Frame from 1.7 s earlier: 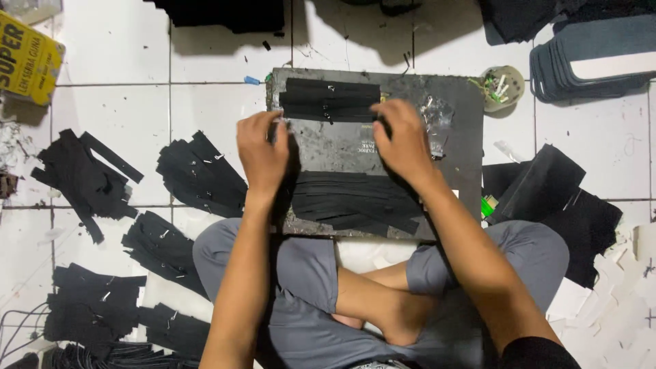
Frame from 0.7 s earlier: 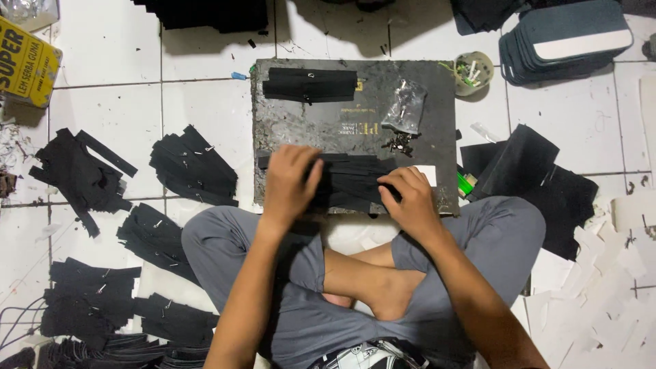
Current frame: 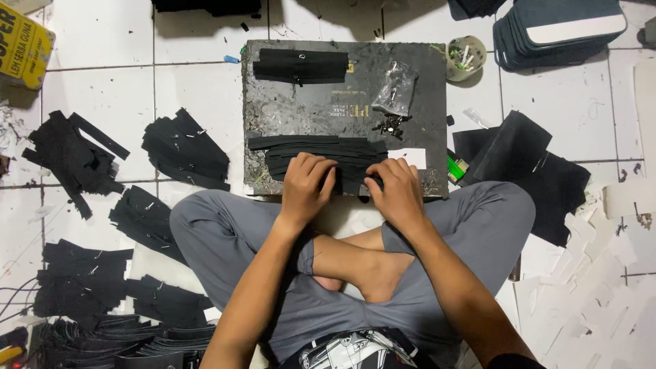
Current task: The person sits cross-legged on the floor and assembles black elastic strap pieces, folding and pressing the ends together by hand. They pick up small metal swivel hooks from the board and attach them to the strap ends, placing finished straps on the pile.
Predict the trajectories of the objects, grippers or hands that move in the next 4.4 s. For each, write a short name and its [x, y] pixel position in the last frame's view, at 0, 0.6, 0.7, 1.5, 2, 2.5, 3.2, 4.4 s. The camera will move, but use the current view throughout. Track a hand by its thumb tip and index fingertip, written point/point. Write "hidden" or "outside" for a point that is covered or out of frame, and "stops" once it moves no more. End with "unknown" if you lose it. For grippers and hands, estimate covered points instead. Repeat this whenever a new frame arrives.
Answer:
black strap strip: [351, 184] [353, 189] [354, 188] [364, 181] [360, 191] [358, 199] [357, 194] [347, 178]
left hand: [334, 165]/[337, 162] [343, 171]/[345, 165] [344, 172]/[347, 164] [358, 165]/[360, 158] [356, 174]/[357, 174] [352, 178]/[353, 181] [356, 175]/[357, 174] [346, 164]/[346, 161]
right hand: [366, 181]/[369, 173] [367, 183]/[371, 182] [368, 183]/[370, 181] [370, 180]/[382, 132] [365, 179]/[365, 170] [359, 181]/[360, 177] [366, 174]/[367, 169] [419, 138]/[414, 132]

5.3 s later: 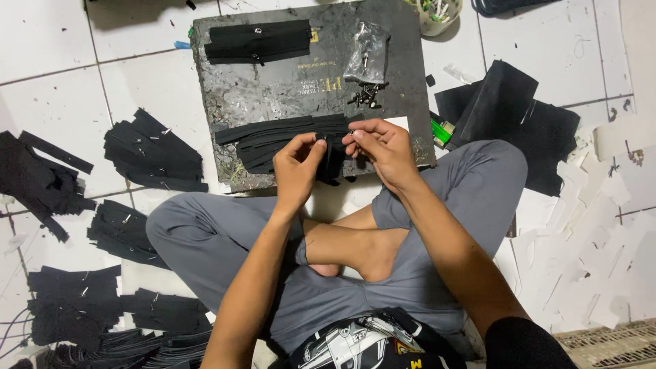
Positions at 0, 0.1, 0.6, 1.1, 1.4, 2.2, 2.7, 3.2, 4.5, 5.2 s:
black strap strip: [329, 158] [331, 163] [336, 161] [338, 161] [340, 163] [343, 165] stops
small metal hook: [352, 133] [348, 137] [353, 134] [348, 138] [342, 146] [342, 152] [342, 154] [344, 155] [343, 153] [341, 150]
left hand: [321, 145]/[321, 140] [325, 149]/[323, 143] [329, 151]/[330, 148] [330, 152]/[330, 149] [333, 154]/[335, 155] [335, 157]/[334, 160] [336, 158]/[333, 161] [335, 160]/[335, 163] [337, 158]/[337, 158] [334, 153]/[336, 154]
right hand: [358, 133]/[353, 125] [355, 136]/[351, 130] [358, 136]/[354, 121] [355, 140]/[352, 132] [347, 150]/[346, 141] [348, 155]/[346, 146] [348, 158]/[346, 151] [349, 155]/[346, 147] [347, 154]/[348, 141] [347, 149]/[342, 147]

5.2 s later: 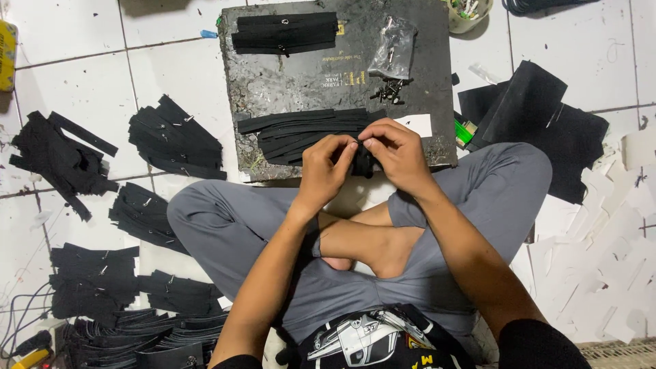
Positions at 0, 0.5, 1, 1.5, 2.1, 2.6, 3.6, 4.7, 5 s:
black strap strip: [362, 160] [361, 160] [360, 159] [359, 157] [362, 162] [362, 162] [361, 161] [346, 154] [345, 151]
small metal hook: [360, 141] [360, 142] [358, 141] [357, 141] hidden hidden hidden [348, 160] [348, 162]
left hand: [353, 144]/[355, 146] [352, 144]/[354, 148] [352, 145]/[353, 146] [352, 149]/[354, 147] [358, 153]/[359, 152] [359, 151]/[359, 154] [356, 151]/[357, 150] [330, 135]/[331, 133] [333, 137]/[334, 141]
right hand: [366, 140]/[361, 138] [366, 140]/[361, 140] [366, 141]/[361, 137] [365, 145]/[367, 138] [363, 148]/[362, 145] [359, 145]/[360, 139] [359, 146]/[360, 141] [356, 156]/[351, 153] [357, 160]/[353, 155]

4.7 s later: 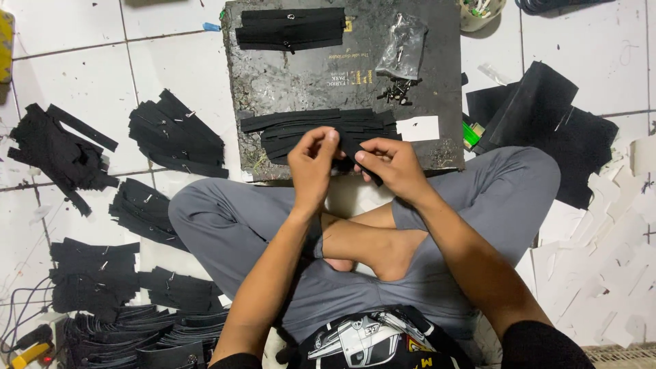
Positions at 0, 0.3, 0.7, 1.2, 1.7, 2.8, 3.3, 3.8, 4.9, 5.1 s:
black strap strip: [350, 154] [348, 151] [343, 147] [338, 147] [319, 119] [290, 33] [290, 33] [290, 33] hidden hidden
small metal hook: [352, 160] [351, 162] [356, 151] [346, 152] [324, 118] [290, 36] [290, 36] [290, 36] hidden hidden
black strap strip: hidden hidden hidden hidden hidden hidden hidden [359, 155] [376, 161] [363, 159]
left hand: [334, 135]/[335, 132] [337, 137]/[338, 141] [321, 133]/[323, 137] [316, 130]/[322, 133] [276, 107]/[272, 111] [261, 65]/[257, 47] [305, 111]/[309, 104] [343, 147]/[348, 133] [368, 178]/[371, 170] [353, 158]/[355, 149]
right hand: [360, 157]/[355, 153] [361, 160]/[357, 155] [366, 158]/[360, 146] [353, 157]/[350, 154] [360, 122]/[355, 104] [327, 78]/[324, 57] [395, 129]/[391, 120] [367, 149]/[371, 137] [375, 155]/[391, 120] [364, 162]/[372, 135]

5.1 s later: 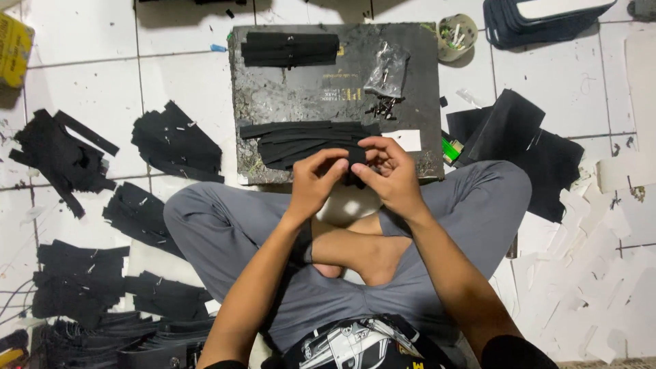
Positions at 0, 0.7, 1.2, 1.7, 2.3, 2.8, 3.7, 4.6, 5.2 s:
black strap strip: [355, 166] [350, 173] [349, 176] [356, 175] [365, 170] [356, 169] [364, 174] stops
small metal hook: hidden hidden hidden hidden [399, 116] [397, 150] [370, 160] [369, 163] [367, 165]
left hand: [345, 166]/[347, 157] [345, 163]/[347, 164] [345, 161]/[348, 161] [351, 160]/[354, 160] [360, 161]/[361, 163] [352, 156]/[351, 158] [359, 169]/[356, 164] [358, 169]/[359, 168] [360, 171]/[358, 171]
right hand: [355, 169]/[363, 144] [356, 169]/[356, 161] [359, 166]/[358, 161] [366, 161]/[365, 154] [395, 118]/[398, 118] [403, 148]/[400, 146] [374, 159]/[371, 153] [372, 163]/[370, 158] [371, 170]/[370, 160]

